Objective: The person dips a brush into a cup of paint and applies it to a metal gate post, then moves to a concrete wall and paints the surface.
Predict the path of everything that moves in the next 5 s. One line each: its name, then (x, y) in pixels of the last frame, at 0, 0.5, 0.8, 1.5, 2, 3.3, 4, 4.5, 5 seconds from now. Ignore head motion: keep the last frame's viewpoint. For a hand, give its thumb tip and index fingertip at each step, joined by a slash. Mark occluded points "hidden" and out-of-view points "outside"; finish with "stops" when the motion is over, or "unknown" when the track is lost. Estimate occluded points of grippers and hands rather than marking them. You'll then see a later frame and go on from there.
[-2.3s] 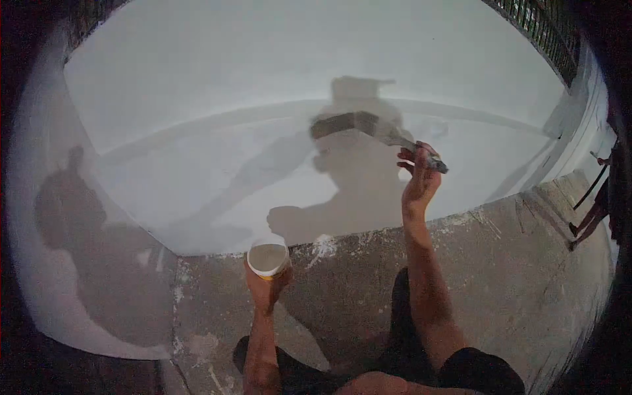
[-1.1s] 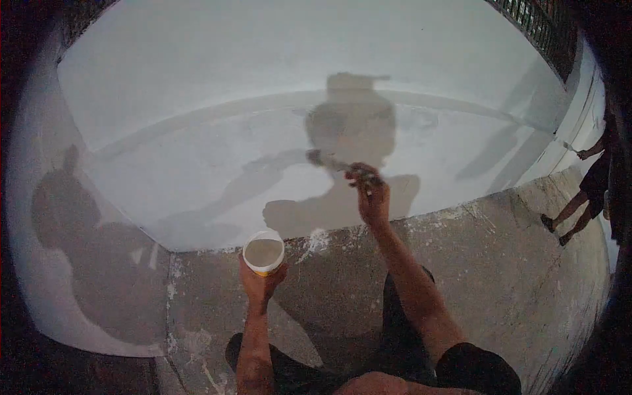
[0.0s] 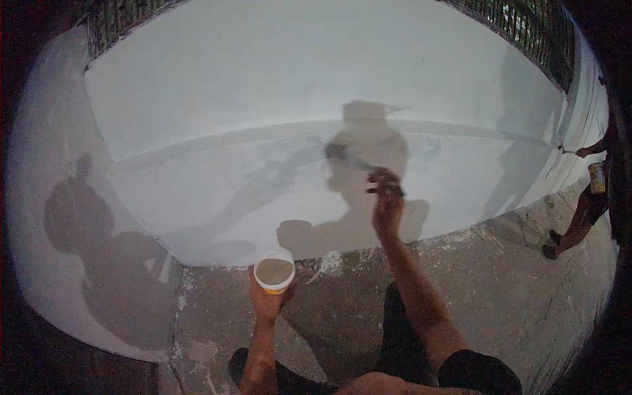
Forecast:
paintbrush with dark handle: (370, 172) (310, 211) (336, 174) (319, 202) (337, 203) (417, 241) (396, 265) (389, 279) (387, 284)
white and yellow paint cup: (275, 273) (279, 271) (281, 270) (285, 268) (298, 270) (377, 291) (382, 286) (380, 292) (378, 291)
left hand: (295, 283)/(267, 265) (292, 281)/(265, 264) (300, 282)/(271, 262) (305, 281)/(279, 258) (317, 286)/(286, 259) (396, 292)/(366, 287) (398, 287)/(371, 280) (397, 293)/(369, 285) (397, 294)/(364, 288)
right hand: (380, 182)/(375, 175) (312, 224)/(306, 215) (344, 191)/(340, 182) (326, 213)/(321, 204) (350, 224)/(344, 213) (418, 236)/(410, 233) (400, 269)/(392, 260) (393, 282)/(385, 274) (390, 287)/(383, 281)

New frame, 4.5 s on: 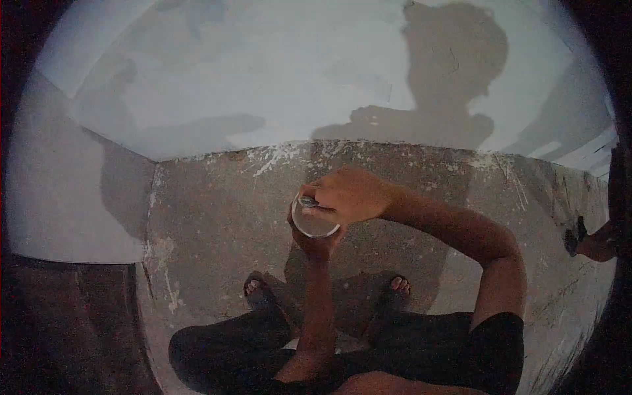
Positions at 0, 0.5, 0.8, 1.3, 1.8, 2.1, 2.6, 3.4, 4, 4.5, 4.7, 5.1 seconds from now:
paintbrush with dark handle: (308, 202) (307, 210) (310, 202) (310, 207) (315, 199) (319, 199) (328, 210) (326, 215) (325, 199) (328, 201) (327, 205) (330, 211)
white and yellow paint cup: (316, 214) (312, 212) (312, 214) (313, 213) (311, 214) (320, 217) (327, 221) (325, 229) (323, 214) (321, 213) (321, 214) (324, 226)
left hand: (345, 222)/(299, 200) (342, 224)/(294, 203) (341, 223)/(294, 204) (341, 226)/(298, 205) (339, 222)/(298, 204) (346, 225)/(308, 209) (349, 230)/(312, 219) (349, 232)/(312, 220) (346, 223)/(316, 209) (346, 221)/(315, 208) (345, 221)/(315, 209) (347, 232)/(310, 222)
right hand: (310, 211)/(309, 193) (305, 218)/(307, 202) (309, 211)/(308, 194) (309, 216)/(326, 206) (312, 204)/(318, 194) (317, 206)/(321, 196) (325, 213)/(326, 205) (326, 221)/(325, 211) (330, 208)/(320, 196) (337, 209)/(325, 199) (340, 213)/(325, 206) (334, 217)/(330, 206)

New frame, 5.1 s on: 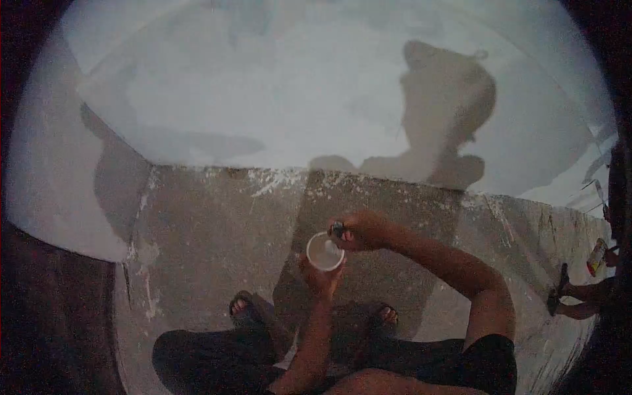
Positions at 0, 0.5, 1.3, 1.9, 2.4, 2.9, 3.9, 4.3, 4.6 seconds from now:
paintbrush with dark handle: (334, 237) (346, 221) (333, 228) (416, 109) (399, 32) (433, 31) (412, 24) (362, 30) (401, 34)
white and yellow paint cup: (326, 251) (325, 265) stops
left hand: (345, 260)/(309, 246) (307, 269)/(271, 256) (272, 134)/(271, 141) (240, 199)/(233, 191) (224, 221)/(215, 206) (227, 220)/(220, 205) (232, 226)/(226, 208) (238, 221)/(234, 206) (239, 223)/(234, 206)
right hand: (337, 243)/(334, 232) (353, 216)/(350, 210) (344, 211)/(344, 210) (441, 119)/(429, 112) (417, 50)/(413, 35) (451, 51)/(446, 37) (430, 46)/(427, 32) (379, 45)/(377, 29) (408, 53)/(409, 36)

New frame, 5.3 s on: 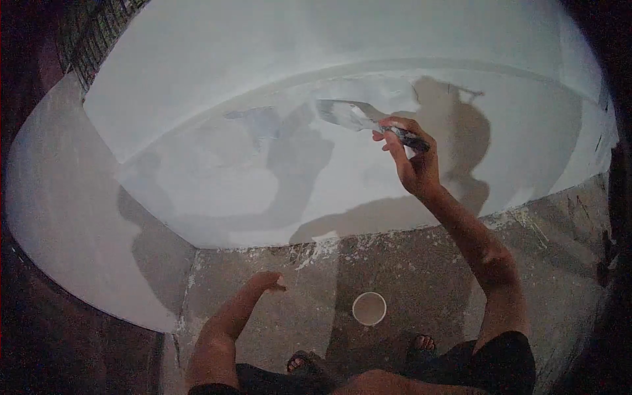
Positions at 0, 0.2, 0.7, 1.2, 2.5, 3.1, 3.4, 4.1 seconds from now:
paintbrush with dark handle: (372, 123) (355, 133) (420, 122) (417, 132) (426, 111) (366, 112) (416, 105) (448, 102)
right hand: (382, 137)/(380, 124) (365, 141)/(363, 129) (433, 132)/(427, 124) (440, 145)/(434, 132) (436, 123)/(433, 112) (381, 119)/(378, 104) (426, 115)/(423, 104) (461, 116)/(456, 106)

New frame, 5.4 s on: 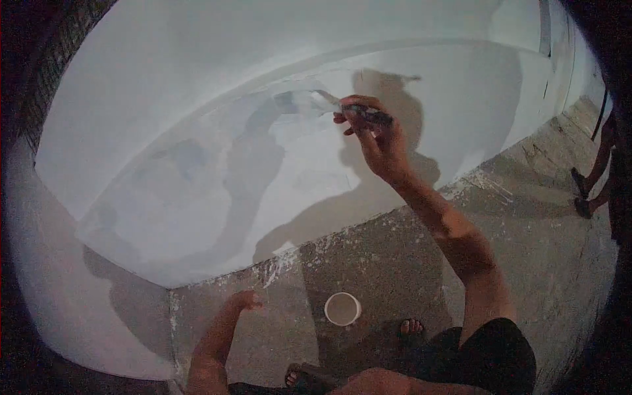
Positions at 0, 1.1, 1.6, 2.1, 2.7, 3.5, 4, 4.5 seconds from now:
paintbrush with dark handle: (340, 107) (395, 106) (367, 116) (326, 135) (336, 147) (327, 274) (339, 303) (336, 304)
left hand: (264, 307)/(257, 293) (265, 307)/(259, 296) (269, 302)/(260, 291) (267, 304)/(258, 294) (271, 299)/(262, 287) (269, 293)/(260, 282) (266, 299)/(257, 287) (264, 301)/(256, 291)
right hand: (359, 114)/(348, 105) (408, 114)/(401, 104) (382, 122)/(376, 115) (351, 137)/(345, 127) (357, 150)/(352, 141) (327, 269)/(324, 265) (341, 305)/(333, 300) (340, 308)/(335, 302)

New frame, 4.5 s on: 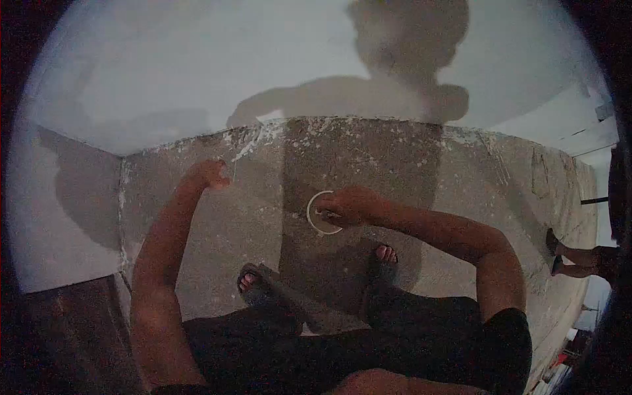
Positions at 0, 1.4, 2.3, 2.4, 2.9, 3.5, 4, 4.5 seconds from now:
paintbrush with dark handle: (324, 212) (329, 213) (334, 206) (330, 203) (332, 201) (334, 202) (338, 199) (332, 206)
right hand: (328, 219)/(323, 208) (334, 221)/(322, 206) (329, 213)/(330, 203) (327, 212)/(329, 202) (329, 209)/(331, 201) (333, 207)/(333, 198) (337, 203)/(336, 193) (331, 207)/(331, 199)

